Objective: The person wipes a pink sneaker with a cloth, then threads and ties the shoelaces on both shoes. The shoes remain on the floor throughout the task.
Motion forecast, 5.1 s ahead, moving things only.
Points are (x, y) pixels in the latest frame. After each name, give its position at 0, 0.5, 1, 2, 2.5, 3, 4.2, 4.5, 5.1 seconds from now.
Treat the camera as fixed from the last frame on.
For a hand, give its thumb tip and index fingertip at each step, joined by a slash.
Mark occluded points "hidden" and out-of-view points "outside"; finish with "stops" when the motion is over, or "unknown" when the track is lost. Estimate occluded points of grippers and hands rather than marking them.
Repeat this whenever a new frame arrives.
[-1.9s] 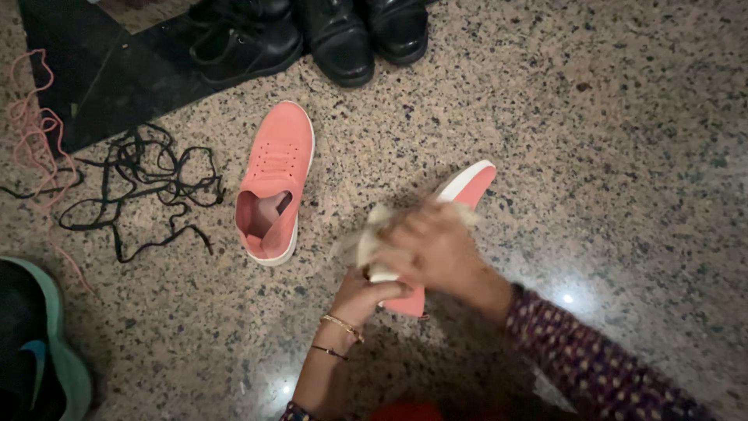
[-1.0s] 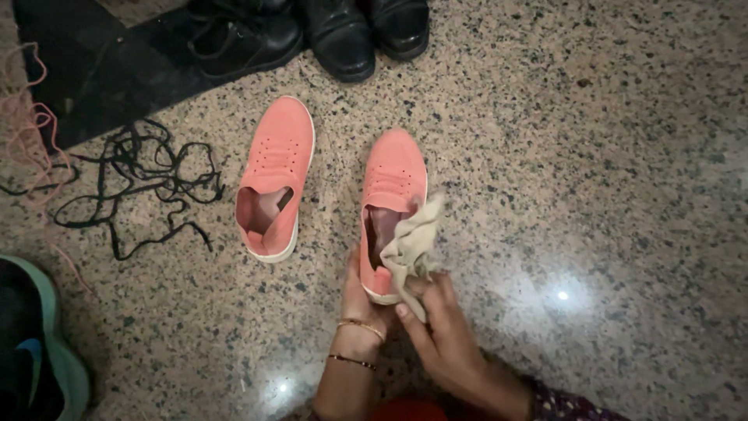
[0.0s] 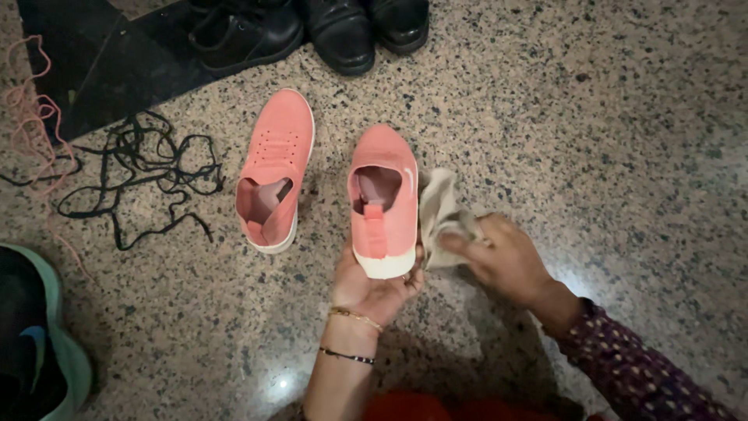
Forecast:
pink sneaker: (385, 199) (392, 177) (385, 199) (411, 237) (396, 205) (379, 175) stops
beige cloth: (442, 218) (409, 230) (450, 234) (427, 153) (438, 260) (438, 209) (462, 216) (470, 177) (448, 168)
left hand: (365, 226)/(401, 220) (374, 227)/(415, 220) (352, 231)/(400, 219) (370, 262)/(420, 266) (352, 240)/(374, 224) (399, 227)/(421, 206) (450, 213)/(440, 196) (464, 197)/(454, 179) (338, 258)/(337, 213)
right hand: (460, 255)/(444, 238) (381, 294)/(363, 265) (465, 231)/(466, 215) (437, 160)/(435, 139) (435, 262)/(436, 233) (458, 256)/(457, 218) (461, 230)/(463, 192) (482, 197)/(477, 167) (446, 154)/(450, 120)

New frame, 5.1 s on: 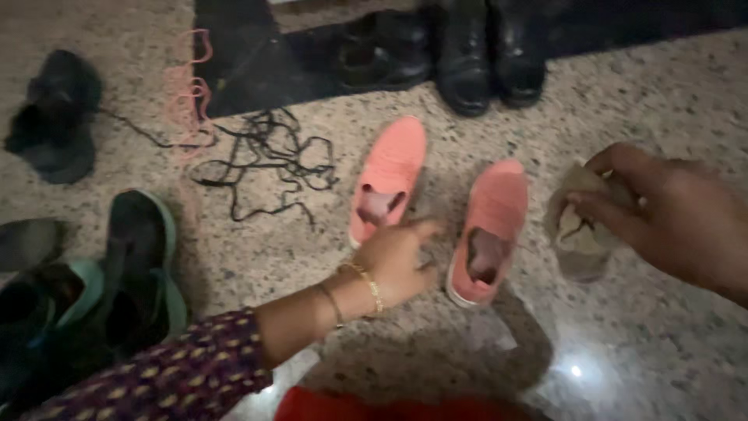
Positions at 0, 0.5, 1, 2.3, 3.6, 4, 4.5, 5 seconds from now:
beige cloth: (584, 222) (341, 172) (322, 219) (308, 202) stops
pink shoelaces: (189, 105) (189, 105) (179, 74) (479, 179) (444, 186) (443, 189) (407, 173) (439, 182)
left hand: (435, 270)/(443, 227) (371, 201)/(373, 182) (194, 140)/(194, 116) (456, 171)/(462, 167) (434, 179)/(423, 191) (441, 160)/(451, 182) (378, 79)/(394, 98) (446, 162)/(464, 184)
right hand: (580, 207)/(591, 176) (348, 178)/(345, 149) (339, 228)/(332, 204) (560, 210)/(554, 203) (485, 195)/(483, 180) (497, 211)/(482, 195) (458, 264)/(442, 272) (473, 181)/(469, 160)

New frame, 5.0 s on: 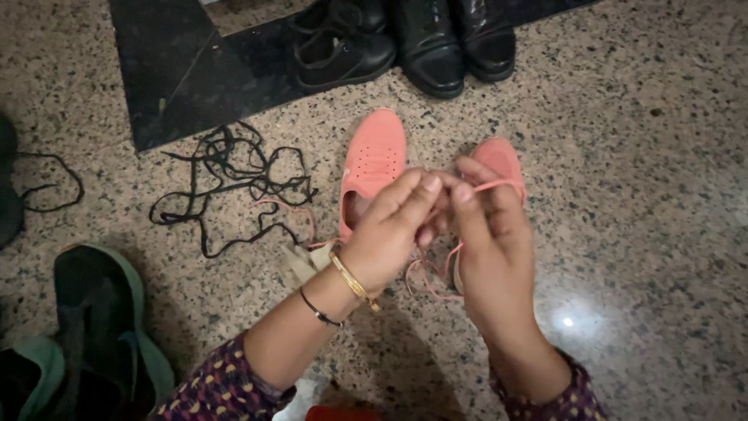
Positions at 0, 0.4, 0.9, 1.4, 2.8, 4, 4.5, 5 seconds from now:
beige cloth: (306, 264) (306, 264) (306, 264) (306, 264) (501, 200) (470, 259) (471, 254) (513, 261)
pink shoelaces: (446, 216) (442, 213) (433, 212) (430, 225) (507, 156) (465, 209) (444, 198) (409, 167)
left hand: (433, 181)/(455, 197) (445, 175)/(475, 170) (416, 171)/(434, 162) (430, 174)/(464, 186) (495, 156)/(500, 175) (489, 190)/(445, 206) (446, 148)/(413, 164) (295, 80)/(281, 98)
right hand: (467, 196)/(456, 174) (438, 225)/(420, 210) (426, 218)/(415, 227) (438, 236)/(415, 238) (542, 171)/(511, 122) (468, 215)/(452, 230) (467, 213)/(442, 217) (514, 213)/(489, 235)

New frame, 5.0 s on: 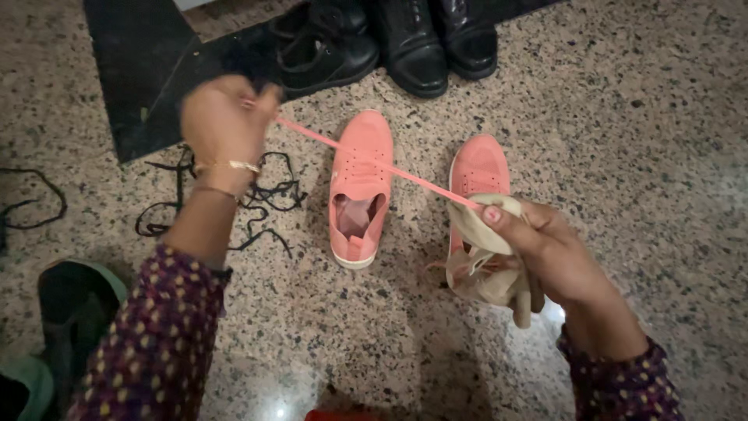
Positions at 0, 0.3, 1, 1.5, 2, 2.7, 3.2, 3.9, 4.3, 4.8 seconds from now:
beige cloth: (491, 257) (480, 253) (461, 255) (501, 259) (486, 252) (496, 210) (430, 228) (457, 272) (474, 255) (452, 251)
pink shoelaces: (392, 170) (449, 201) (432, 202) (406, 181) (447, 221) (385, 165) (452, 142) (393, 200) (409, 215) (444, 212)
left hand: (276, 91)/(263, 109) (432, 180)/(432, 171) (428, 174)/(410, 190) (285, 124)/(272, 127) (473, 195)/(455, 213) (388, 163)/(383, 135) (453, 131)/(482, 116) (239, 83)/(245, 79) (338, 130)/(358, 106) (435, 175)/(410, 211)
right hand: (495, 211)/(473, 233) (476, 213)/(454, 228) (459, 216)/(436, 227) (518, 210)/(494, 217) (486, 202)/(470, 230) (550, 193)/(508, 166) (474, 170)/(443, 155) (484, 217)/(443, 223) (507, 201)/(467, 218) (478, 198)/(447, 219)

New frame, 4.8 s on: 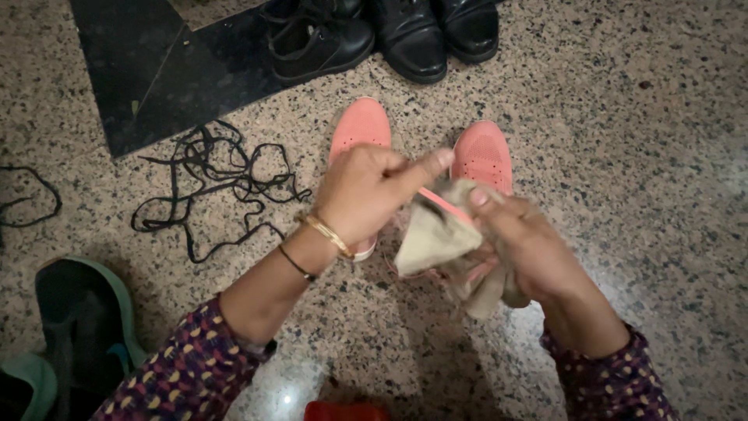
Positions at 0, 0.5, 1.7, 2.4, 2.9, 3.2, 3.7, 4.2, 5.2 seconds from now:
beige cloth: (453, 246) (483, 257) (490, 248) (545, 217) (575, 241) stops
pink shoelaces: (444, 205) (399, 180) (411, 174) (378, 141) (422, 189) (392, 206) (397, 228) (399, 221) (484, 258)
left hand: (436, 166)/(409, 204) (262, 96)/(255, 105) (335, 112)/(318, 126) (373, 88)/(395, 110) (413, 156)/(427, 129) (332, 126)/(343, 118) (280, 153)/(242, 112) (490, 292)/(489, 271) (507, 257)/(467, 251)
right hand: (480, 190)/(447, 211) (496, 202)/(463, 232) (514, 194)/(482, 221) (516, 211)/(520, 195) (458, 226)/(446, 216) (524, 204)/(517, 204) outside outside (545, 223)/(531, 222)

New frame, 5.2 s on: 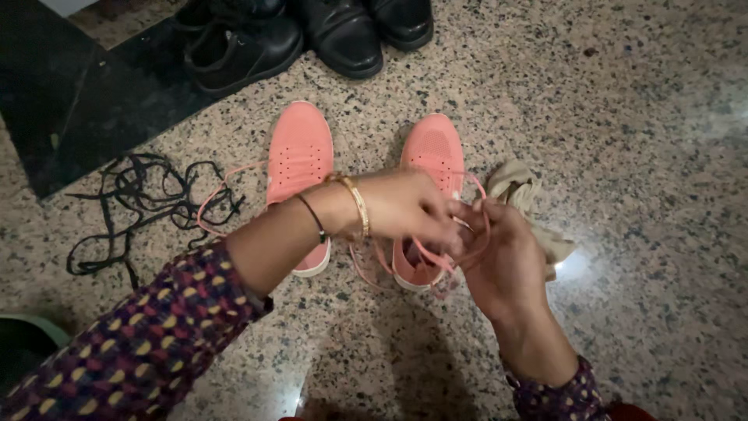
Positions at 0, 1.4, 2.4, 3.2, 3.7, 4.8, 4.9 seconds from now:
pink sneaker: (432, 175) (432, 181) (393, 179) (410, 195) stops
pink shoelaces: (435, 251) (404, 252) (370, 253) (356, 241) stops
left hand: (454, 248)/(416, 246) (400, 202)/(417, 182) (396, 208)/(392, 203) (385, 172)/(398, 149) (388, 176)/(395, 152) stops
right hand: (491, 206)/(478, 207) (448, 213)/(430, 205) (393, 198)/(388, 181) (408, 186)/(402, 175) (406, 182)/(401, 165) stops

